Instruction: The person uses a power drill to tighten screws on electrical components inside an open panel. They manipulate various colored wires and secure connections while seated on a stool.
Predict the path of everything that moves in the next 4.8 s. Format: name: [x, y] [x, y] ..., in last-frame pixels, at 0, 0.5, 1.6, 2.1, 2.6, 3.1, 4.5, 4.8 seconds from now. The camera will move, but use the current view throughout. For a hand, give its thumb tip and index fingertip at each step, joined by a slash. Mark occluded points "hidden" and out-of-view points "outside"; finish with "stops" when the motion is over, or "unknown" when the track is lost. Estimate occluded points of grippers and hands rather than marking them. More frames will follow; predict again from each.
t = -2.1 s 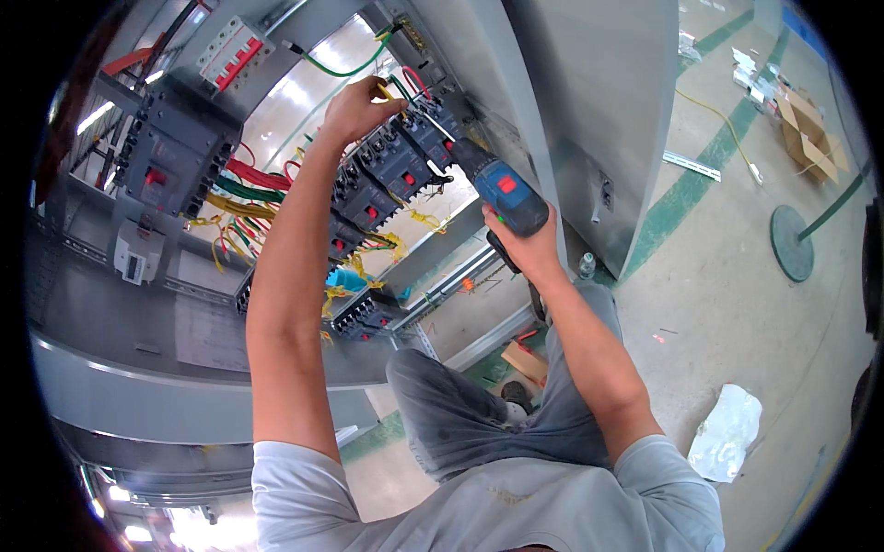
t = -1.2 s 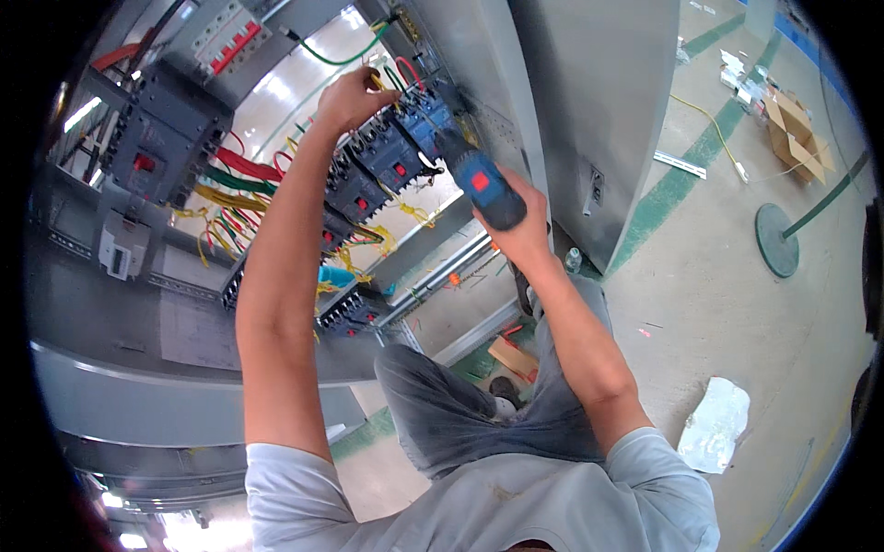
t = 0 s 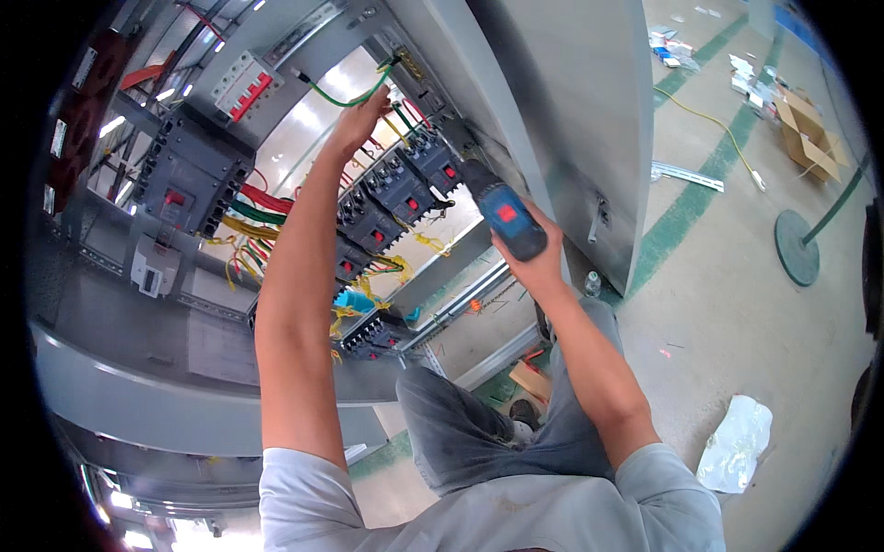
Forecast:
blue and black cordless drill: [504, 215] [520, 217] [513, 215] [512, 220] [490, 243] [493, 241] [483, 240] [483, 241]
left hand: [384, 85]/[387, 94] [410, 137]/[392, 106] [427, 114]/[406, 108] [386, 102]/[377, 102] [382, 135]/[374, 125] [384, 141]/[373, 131] stops
right hand: [493, 233]/[507, 200] [498, 235]/[502, 224] [491, 235]/[494, 222] [486, 240]/[489, 227] [467, 265]/[471, 250] [465, 261]/[472, 251] [452, 255]/[462, 255] [457, 256]/[462, 258]

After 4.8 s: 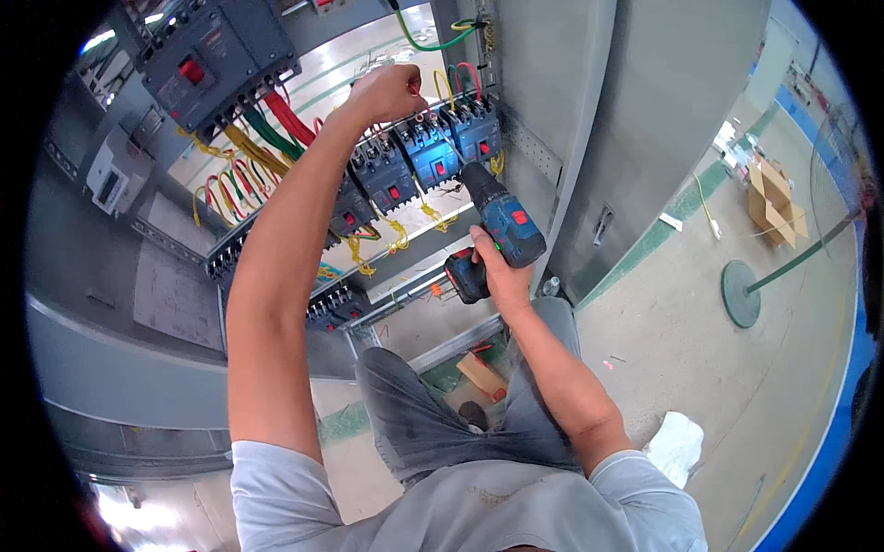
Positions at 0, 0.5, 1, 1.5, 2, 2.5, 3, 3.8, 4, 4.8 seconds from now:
blue and black cordless drill: [506, 222] [500, 232] [500, 231] [507, 231] [501, 234] [518, 215] [504, 169] [518, 200] [530, 198] [516, 205]
red wire with ring terminal: [416, 94] [420, 111] [419, 117] [420, 112] [421, 116] [427, 114] [423, 116] hidden hidden hidden
right hand: [477, 232]/[478, 236] [476, 240]/[482, 235] [478, 239]/[494, 215] [484, 237]/[493, 221] [478, 244]/[500, 208] [496, 235]/[512, 205] [506, 203]/[522, 183] [498, 225]/[506, 213] [503, 217]/[510, 219] [495, 228]/[498, 218]

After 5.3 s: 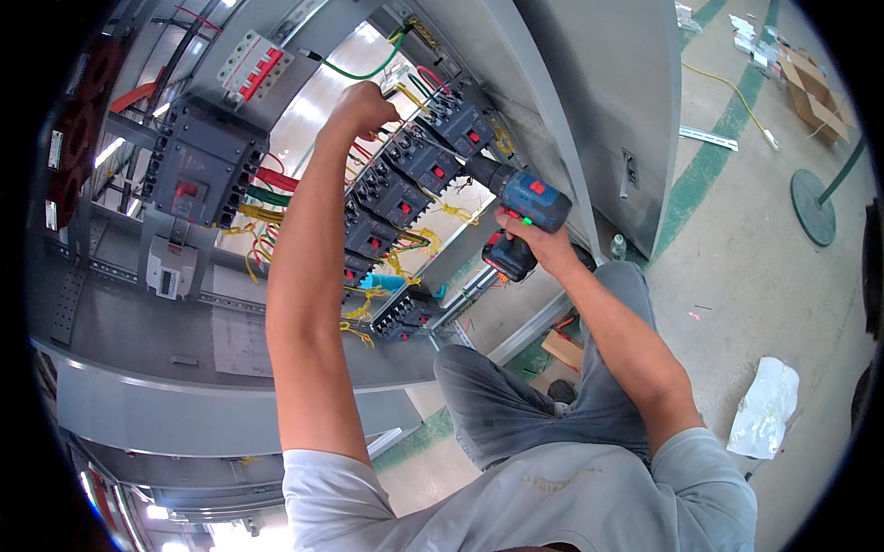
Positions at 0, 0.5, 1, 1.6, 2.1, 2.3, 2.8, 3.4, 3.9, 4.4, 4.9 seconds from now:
blue and black cordless drill: [528, 199] [528, 203] [519, 214] [500, 207] [511, 204] [503, 205] [498, 208] [509, 198] [487, 206] [496, 215] [489, 210]
red wire with ring terminal: hidden hidden [410, 129] [404, 131] [399, 133] [399, 135] [395, 117] [401, 114] [394, 116] stops
left hand: [396, 115]/[380, 117] [403, 119]/[383, 117] [416, 124]/[395, 117] [410, 124]/[392, 113] [409, 122]/[395, 111] [409, 125]/[397, 112] [391, 104]/[389, 98] [395, 112]/[397, 112] [353, 95]/[360, 94] [388, 125]/[378, 122] [392, 126]/[390, 121]
right hand: [502, 222]/[502, 213] [502, 225]/[503, 213] [497, 236]/[504, 222] [492, 228]/[501, 197] [492, 231]/[502, 207] [488, 231]/[500, 203] [487, 227]/[497, 197] [497, 228]/[511, 186] [488, 228]/[493, 190] [486, 235]/[493, 211] [474, 230]/[483, 177]

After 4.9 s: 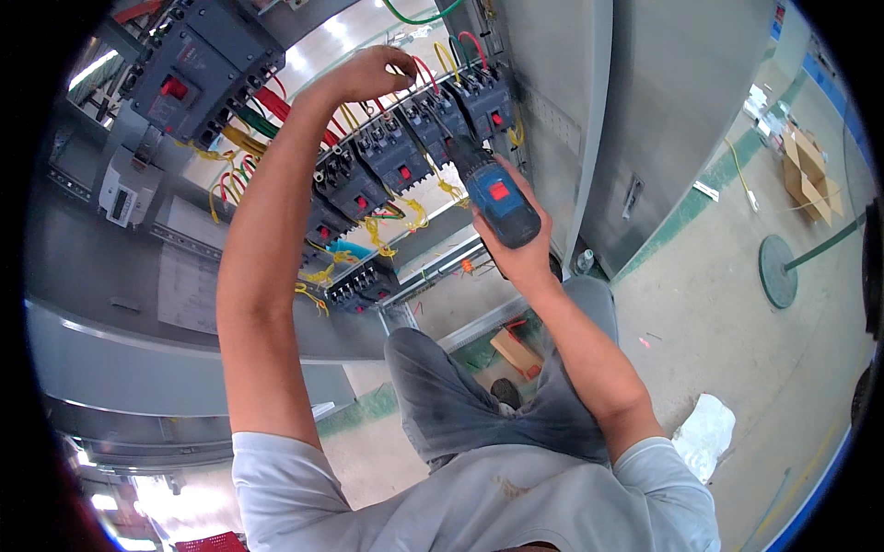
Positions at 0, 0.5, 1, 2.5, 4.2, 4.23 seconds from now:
blue and black cordless drill: [499, 196] [499, 203] [504, 213] [503, 208] [524, 196] [524, 196]
green wire with ring terminal: [399, 75] [410, 91] [400, 71] [420, 86] hidden hidden
left hand: [409, 84]/[406, 79] [401, 104]/[409, 94] [403, 80]/[394, 74] [412, 97]/[406, 85] stops
right hand: [477, 213]/[501, 160] [477, 219]/[501, 167] [480, 226]/[508, 174] [486, 227]/[506, 170] [505, 217]/[519, 163] [504, 217]/[519, 164]

